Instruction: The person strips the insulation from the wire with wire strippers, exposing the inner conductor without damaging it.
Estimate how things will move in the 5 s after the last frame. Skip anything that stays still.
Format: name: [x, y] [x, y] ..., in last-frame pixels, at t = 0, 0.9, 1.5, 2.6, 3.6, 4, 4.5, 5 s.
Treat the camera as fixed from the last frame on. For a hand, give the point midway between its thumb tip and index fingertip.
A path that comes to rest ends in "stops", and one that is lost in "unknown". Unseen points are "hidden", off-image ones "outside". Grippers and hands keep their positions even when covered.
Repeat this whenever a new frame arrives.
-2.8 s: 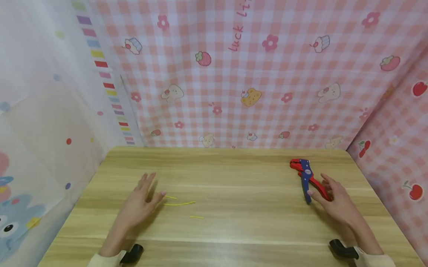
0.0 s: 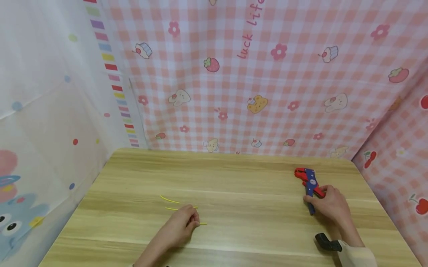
red and blue wire stripper: [312, 185] [310, 186] [311, 186] [304, 185] [297, 187] [288, 186] [284, 188] [279, 188]
short yellow wire: [201, 224] [202, 217] [202, 206] [203, 198] [211, 193] [214, 191] [218, 188] [219, 183]
left hand: [198, 219] [201, 214] [199, 204] [201, 196] [209, 191] [212, 190] [216, 187] [217, 182]
right hand: [308, 190] [301, 195] [303, 196] [289, 191] [280, 188] [275, 193] [267, 194] [262, 196]

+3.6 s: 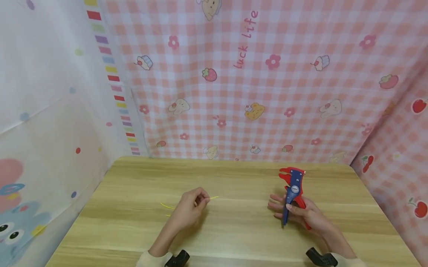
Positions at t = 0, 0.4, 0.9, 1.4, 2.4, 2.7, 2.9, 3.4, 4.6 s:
red and blue wire stripper: [295, 191] [287, 191] [283, 192] [277, 193] [265, 198] [262, 201] [261, 202] [258, 204] [256, 207]
short yellow wire: [211, 198] [214, 196] [218, 193] [218, 188] [226, 190] [227, 190] [227, 189] [229, 189] [230, 191]
left hand: [208, 197] [212, 196] [215, 192] [216, 188] [223, 189] [224, 189] stops
right hand: [279, 192] [274, 197] [266, 199] [261, 201] [250, 210] [248, 214] [247, 215] [245, 218] [243, 219]

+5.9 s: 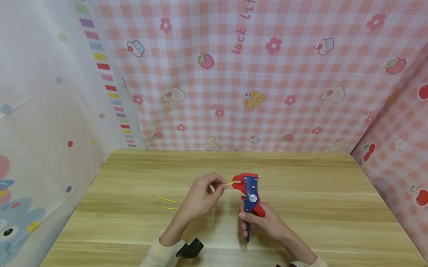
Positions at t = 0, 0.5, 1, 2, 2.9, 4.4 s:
red and blue wire stripper: [252, 200] [260, 196] [265, 192] [279, 188] stops
short yellow wire: [228, 184] [222, 182] [217, 181] [208, 180] [194, 187] [187, 186]
left hand: [224, 184] [219, 182] [216, 180] [208, 180] [194, 186] [184, 185]
right hand: [238, 211] [244, 206] [250, 202] [265, 195] stops

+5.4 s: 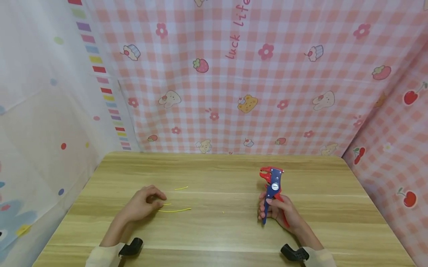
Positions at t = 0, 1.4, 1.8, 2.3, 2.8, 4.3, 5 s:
red and blue wire stripper: [275, 188] [275, 190] [275, 190] [274, 190] [274, 191] [263, 192] [255, 196]
longer curved yellow wire: [162, 203] [170, 195] [171, 197] [176, 197] [187, 195] [205, 186] [212, 184]
left hand: [165, 198] [168, 193] [173, 191] [181, 191] [189, 191] [206, 185] [212, 183]
right hand: [261, 195] [261, 196] [260, 197] [259, 197] [260, 199] [250, 201] [242, 205]

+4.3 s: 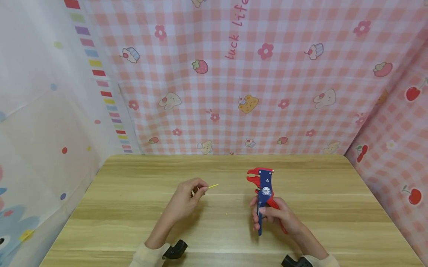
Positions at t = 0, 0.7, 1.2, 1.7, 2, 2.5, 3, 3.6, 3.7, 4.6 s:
red and blue wire stripper: [265, 193] [257, 196] [253, 197] [252, 199] [252, 201] [248, 202] [249, 202] [250, 202] [249, 202] [246, 203]
longer curved yellow wire: [207, 188] [214, 186] [218, 186] [221, 185] [222, 186] [222, 187] [222, 187] [222, 188] [222, 189] [218, 188]
left hand: [208, 187] [213, 184] [218, 184] stops
right hand: [253, 202] [245, 206] [241, 207] [241, 210] [240, 212] [237, 215] [237, 213] [236, 214] [236, 214] [233, 216]

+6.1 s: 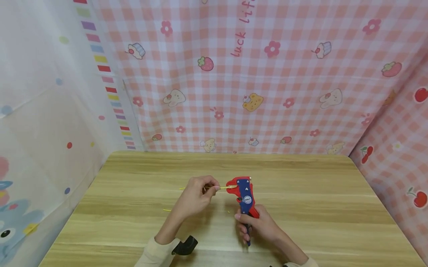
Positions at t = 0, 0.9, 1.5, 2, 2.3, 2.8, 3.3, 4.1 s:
red and blue wire stripper: [247, 202] [251, 200] [257, 197] [262, 196] [263, 198] [267, 198] [271, 198] [274, 198]
longer curved yellow wire: [220, 188] [215, 186] [210, 183] [200, 183] [193, 184] [188, 187] [183, 190] [182, 193]
left hand: [218, 186] [215, 185] [210, 182] [200, 183] [194, 183] [188, 186] [185, 190] [183, 191]
right hand: [234, 214] [239, 210] [241, 204] [246, 203] [248, 205] [251, 205] [255, 205] [258, 204]

